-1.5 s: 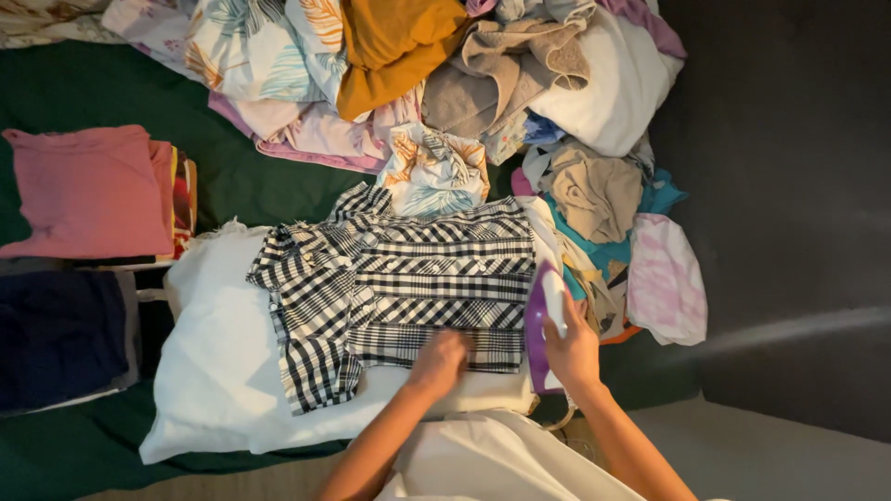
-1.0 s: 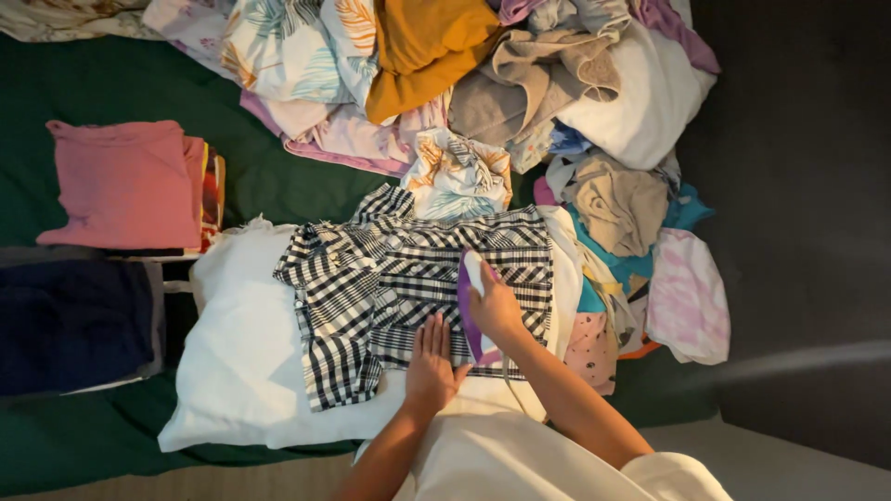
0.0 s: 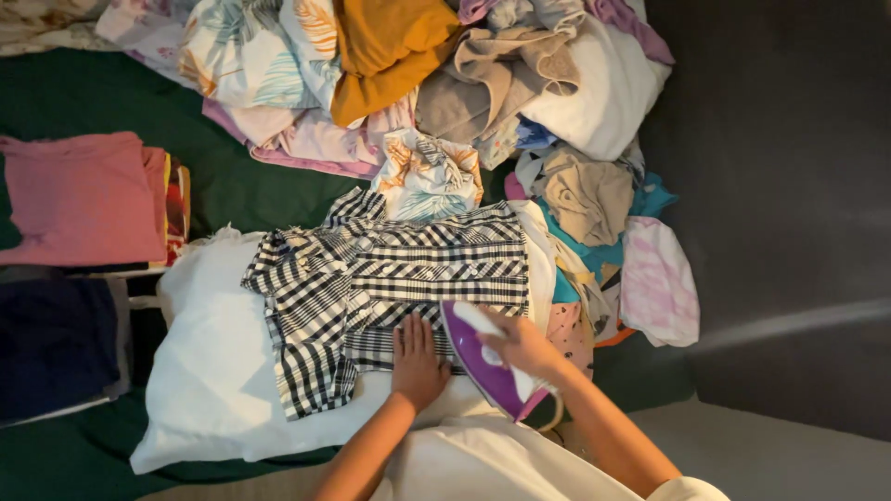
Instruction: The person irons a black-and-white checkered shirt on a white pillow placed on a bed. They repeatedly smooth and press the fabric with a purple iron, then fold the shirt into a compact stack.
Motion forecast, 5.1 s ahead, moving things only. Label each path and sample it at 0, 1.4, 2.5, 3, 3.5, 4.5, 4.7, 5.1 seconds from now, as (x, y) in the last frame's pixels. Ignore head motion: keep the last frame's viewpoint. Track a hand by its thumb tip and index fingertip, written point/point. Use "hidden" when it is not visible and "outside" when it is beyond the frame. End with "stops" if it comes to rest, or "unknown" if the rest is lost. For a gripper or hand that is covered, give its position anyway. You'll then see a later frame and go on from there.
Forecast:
purple and white iron: (491, 358) (487, 285) (327, 296) (333, 280) (305, 294) (297, 295) (296, 287) (306, 306)
left hand: (449, 366)/(426, 322) (442, 332)/(456, 330) (308, 268)/(305, 278) (299, 277)/(294, 270) (299, 278)/(300, 276) (286, 287)/(262, 282) (292, 296)/(284, 294) (285, 298)/(281, 301)
right hand: (483, 347)/(475, 317) (488, 285)/(499, 248) (328, 288)/(334, 255) (333, 284)/(339, 243) (310, 294)/(307, 255) (304, 295)/(293, 262) (301, 287)/(291, 254) (313, 305)/(305, 272)

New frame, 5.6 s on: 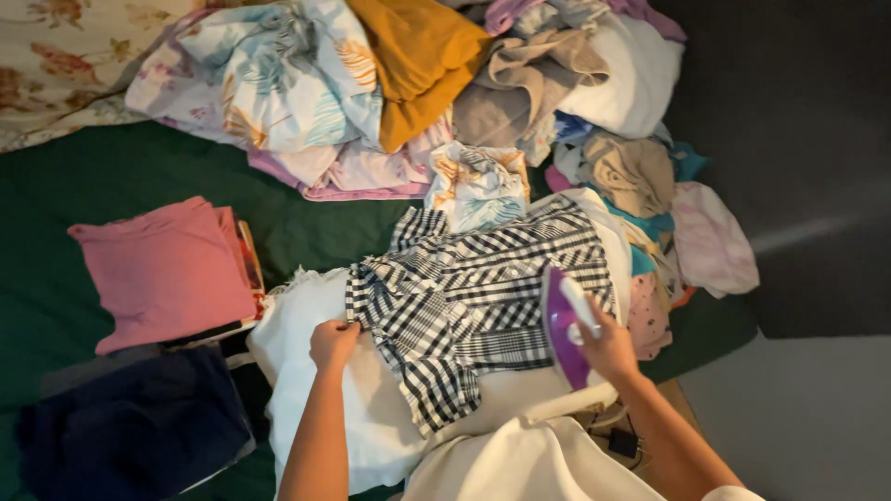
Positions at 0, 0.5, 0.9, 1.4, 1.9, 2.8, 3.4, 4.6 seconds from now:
purple and white iron: (571, 324) (661, 329) (684, 314) (724, 254) (702, 247) (743, 227) stops
black-and-white checkered shirt: (479, 298) (479, 298) (479, 298) (479, 298) (479, 298) (479, 298) (493, 290) (645, 456)
left hand: (355, 326)/(350, 329) (425, 322)/(401, 309) (552, 352)/(518, 319) (574, 332)/(549, 294) (617, 309)/(608, 271) (447, 361)/(458, 331) (410, 387)/(442, 348) (349, 431)/(336, 374)
right hand: (581, 330)/(586, 296) (653, 327)/(673, 300) (670, 316)/(681, 284) (671, 272)/(684, 240) (637, 263)/(658, 236) (589, 334)/(577, 329) (583, 312)/(582, 302) outside

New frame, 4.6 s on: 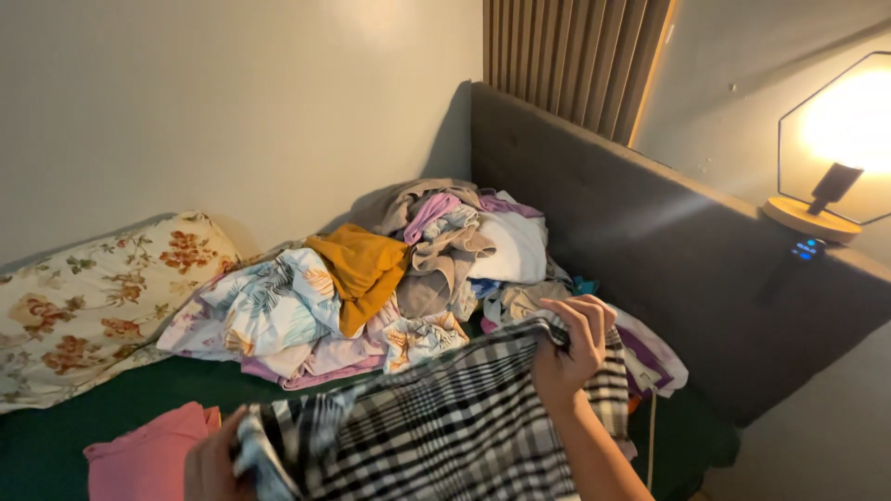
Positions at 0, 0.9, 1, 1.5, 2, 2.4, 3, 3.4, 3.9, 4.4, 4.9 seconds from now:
black-and-white checkered shirt: (445, 424) (398, 334) (401, 325) (412, 363) (425, 372) (437, 406) (436, 397) (426, 395) (427, 391) (427, 404) (421, 403)
left hand: (255, 465)/(242, 411) (373, 410)/(357, 391) (371, 413)/(350, 398) (363, 424)/(350, 420) (381, 454)/(372, 434) (335, 487)/(335, 481) (341, 440)/(339, 447) (329, 419)/(341, 436) (340, 421)/(343, 416) (343, 456)/(305, 473) (374, 473)/(367, 455)
right hand: (540, 332)/(541, 305) (470, 371)/(467, 342) (482, 360)/(479, 331) (502, 350)/(508, 356) (529, 343)/(533, 345) (537, 369)/(555, 383) outside/(393, 481) (346, 461)/(326, 453) outside (494, 406)/(510, 385) (506, 397)/(499, 422)

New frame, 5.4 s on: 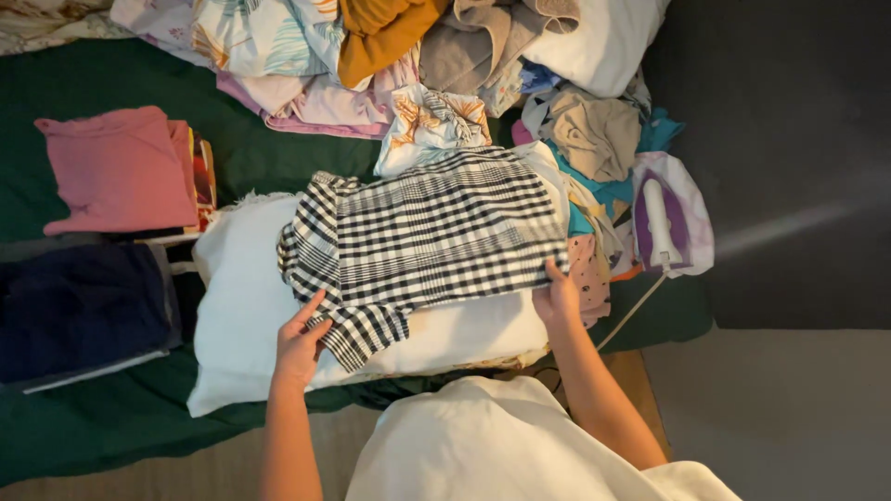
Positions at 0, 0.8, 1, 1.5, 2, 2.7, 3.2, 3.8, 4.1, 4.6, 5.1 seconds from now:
purple and white iron: (659, 223) (659, 223) (659, 223) (659, 223) (667, 212) (615, 220) (417, 273) (354, 294) (360, 287) (365, 300) (354, 308)
left hand: (333, 321)/(321, 291) (370, 359)/(312, 333) (353, 349)/(304, 327) (518, 293)/(508, 253) (538, 289)/(536, 249) (441, 282)/(421, 257) (325, 283)/(298, 290) (335, 298)/(305, 290) (366, 309)/(368, 305) (422, 367)/(421, 354) (430, 383)/(430, 375)
right hand: (551, 263)/(553, 253) (549, 277)/(551, 267) (566, 266)/(564, 259) (612, 242)/(620, 225) (633, 233)/(662, 208) (623, 233)/(630, 221) (434, 284)/(417, 249) (361, 293)/(350, 263) (369, 286)/(360, 257) (375, 303)/(364, 271) (369, 310)/(359, 275)

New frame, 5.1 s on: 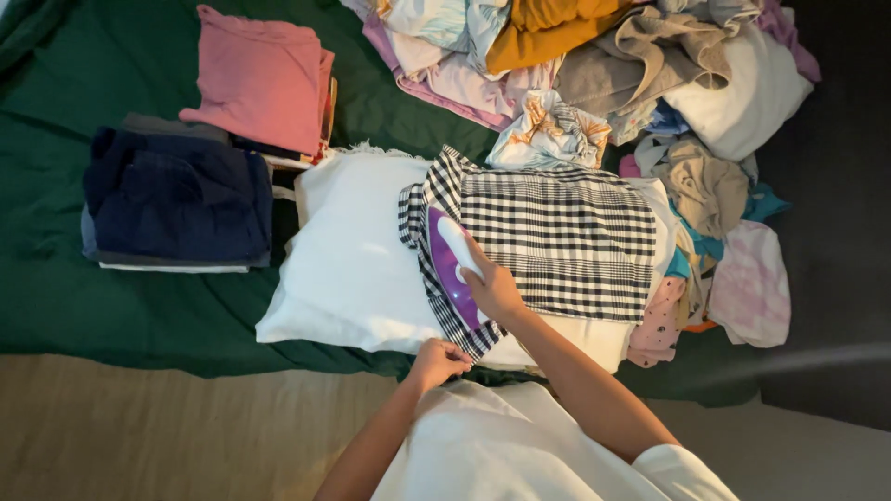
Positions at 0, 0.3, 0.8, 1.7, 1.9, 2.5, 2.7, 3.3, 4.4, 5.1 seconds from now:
purple and white iron: (455, 266) (460, 311) (469, 313) (508, 315) (526, 343) (542, 307) (549, 341) (569, 344) (524, 259) (471, 253)
left hand: (468, 368)/(469, 361) (466, 370)/(466, 361) (465, 370)/(463, 362) (448, 360)/(442, 354) (451, 356)/(439, 351) (480, 343)/(447, 357) (480, 348)/(440, 363) (474, 341)/(443, 346) (426, 272)/(425, 245) (417, 272)/(416, 246)
right hand: (464, 273)/(462, 238) (475, 326)/(465, 302) (481, 332)/(471, 307) (509, 325)/(483, 297) (523, 345)/(492, 326) (542, 310)/(521, 281) (546, 336)/(519, 314) (566, 329)/(536, 309) (522, 272)/(526, 253) (469, 254)/(480, 230)

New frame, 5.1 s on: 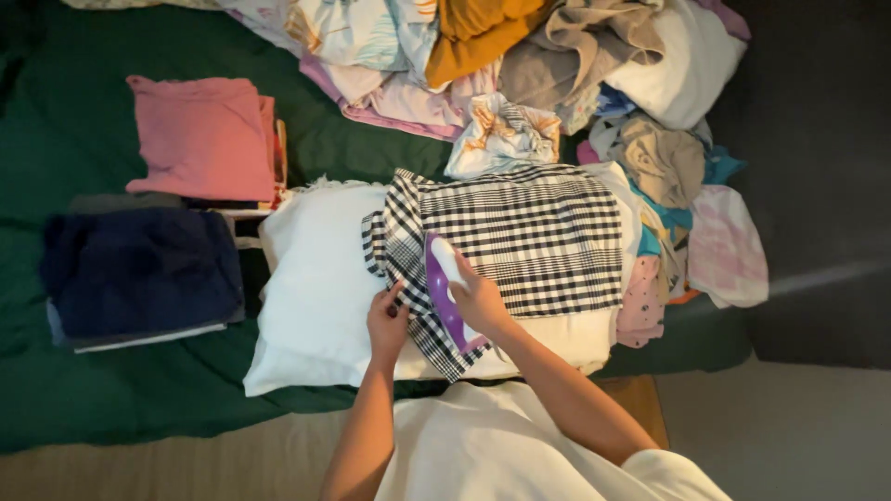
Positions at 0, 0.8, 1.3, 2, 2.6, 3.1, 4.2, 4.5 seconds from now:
purple and white iron: (452, 291) (451, 251) (468, 270) (522, 280) (556, 278) (586, 277) (600, 274) (599, 246)
left hand: (407, 309)/(401, 283) (406, 310)/(402, 285) (404, 312)/(399, 283) (403, 310)/(398, 283) (398, 306)/(394, 282) (398, 304)/(393, 279) (558, 308)/(548, 266) (558, 310)/(537, 272)
right hand: (452, 287)/(459, 260) (443, 239)/(450, 213) (468, 266)/(475, 238) (521, 274)/(531, 248) (563, 272)/(570, 245) (589, 274)/(602, 247) (605, 296)/(617, 263) (589, 265)/(593, 236)

